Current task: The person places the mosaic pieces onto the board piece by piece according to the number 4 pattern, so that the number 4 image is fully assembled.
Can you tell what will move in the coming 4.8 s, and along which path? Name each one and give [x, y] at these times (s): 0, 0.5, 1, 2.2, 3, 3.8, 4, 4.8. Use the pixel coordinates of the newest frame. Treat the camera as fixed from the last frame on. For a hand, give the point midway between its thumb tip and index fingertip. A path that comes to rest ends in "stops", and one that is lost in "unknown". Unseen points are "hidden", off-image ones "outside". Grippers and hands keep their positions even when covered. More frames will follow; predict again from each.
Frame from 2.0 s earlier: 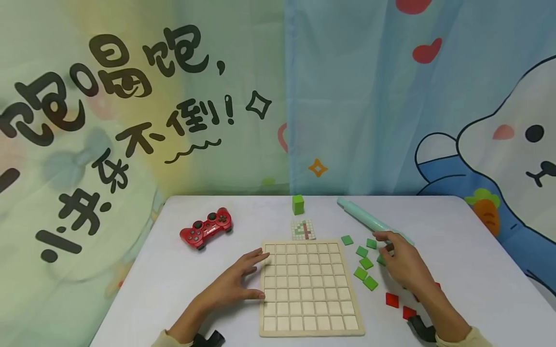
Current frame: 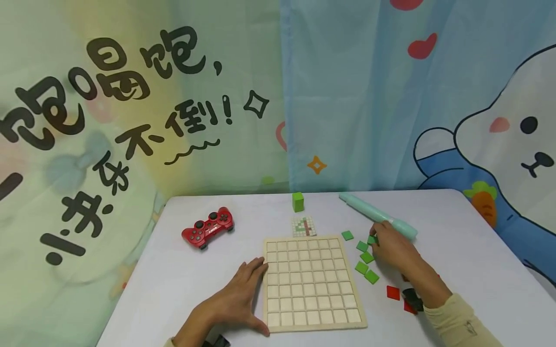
green square mosaic tile: [372, 240] [333, 242] [312, 247] stops
green square mosaic tile: [347, 235] [347, 235] [347, 235] [348, 234] [326, 241] [304, 251] stops
right hand: [376, 237] [337, 241] [316, 245] [351, 233] [331, 239] [308, 253] [308, 253] [345, 242]

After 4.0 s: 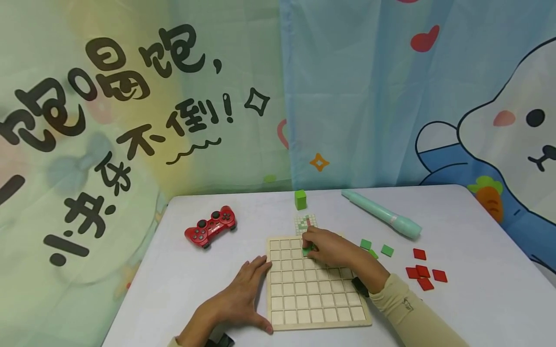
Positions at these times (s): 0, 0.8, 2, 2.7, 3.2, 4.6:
lime green square mosaic tile: hidden hidden [355, 252] [301, 266] stops
right hand: [311, 252] [348, 239] [355, 252] [305, 264] [303, 267] [372, 256]

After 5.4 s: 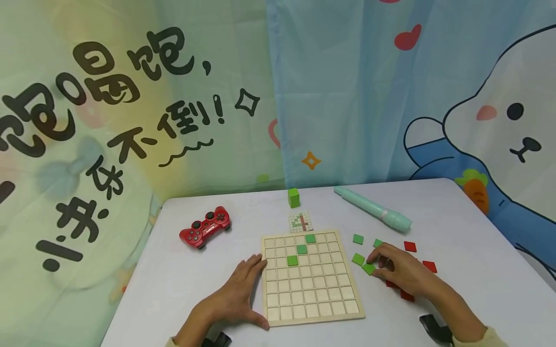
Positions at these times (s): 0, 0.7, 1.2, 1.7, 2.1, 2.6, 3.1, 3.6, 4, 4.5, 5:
lime green square mosaic tile: [368, 268] [369, 267] [348, 259] [291, 270] [282, 274] stops
right hand: [373, 265] [375, 265] [354, 258] [301, 268] [292, 271] [293, 270] [350, 250] [366, 258] [374, 247] [380, 245] [374, 245]

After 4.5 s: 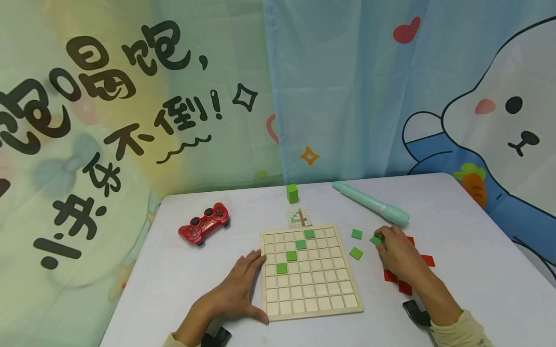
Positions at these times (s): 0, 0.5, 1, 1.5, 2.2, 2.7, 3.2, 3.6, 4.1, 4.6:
green square mosaic tile: [376, 240] [370, 241] [301, 268] [284, 281] stops
lime green square mosaic tile: [355, 253] [355, 253] [355, 253] [355, 253] [355, 253] [355, 253] [355, 253] [356, 252] [354, 254] [314, 267]
right hand: [379, 240] [373, 240] [307, 264] [291, 280] [291, 282] [298, 272] [358, 247] [361, 253] [357, 253] [319, 265]

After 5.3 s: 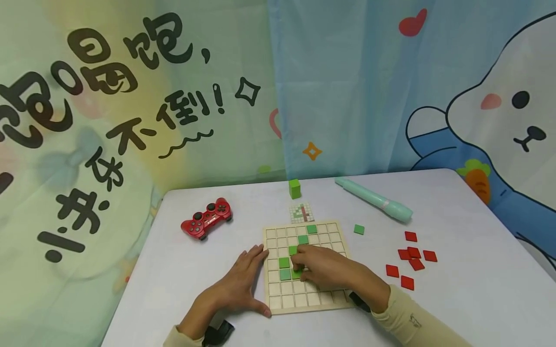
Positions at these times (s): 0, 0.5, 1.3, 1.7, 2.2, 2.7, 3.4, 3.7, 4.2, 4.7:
green square mosaic tile: [359, 229] [359, 229] [359, 229] [359, 229] [358, 232] [331, 249] [307, 271] stops
right hand: [304, 274] [327, 242] [364, 228] [365, 228] [363, 230] [336, 248] [317, 273] [318, 274] [327, 262] [419, 233]

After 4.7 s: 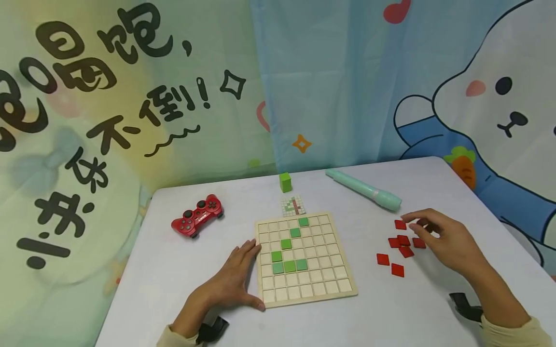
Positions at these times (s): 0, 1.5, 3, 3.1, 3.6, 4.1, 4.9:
red square mosaic tile: [419, 243] [420, 232] [305, 231] stops
right hand: [407, 222] [421, 234] [311, 231] [312, 231] [365, 223] [393, 250] [386, 255]

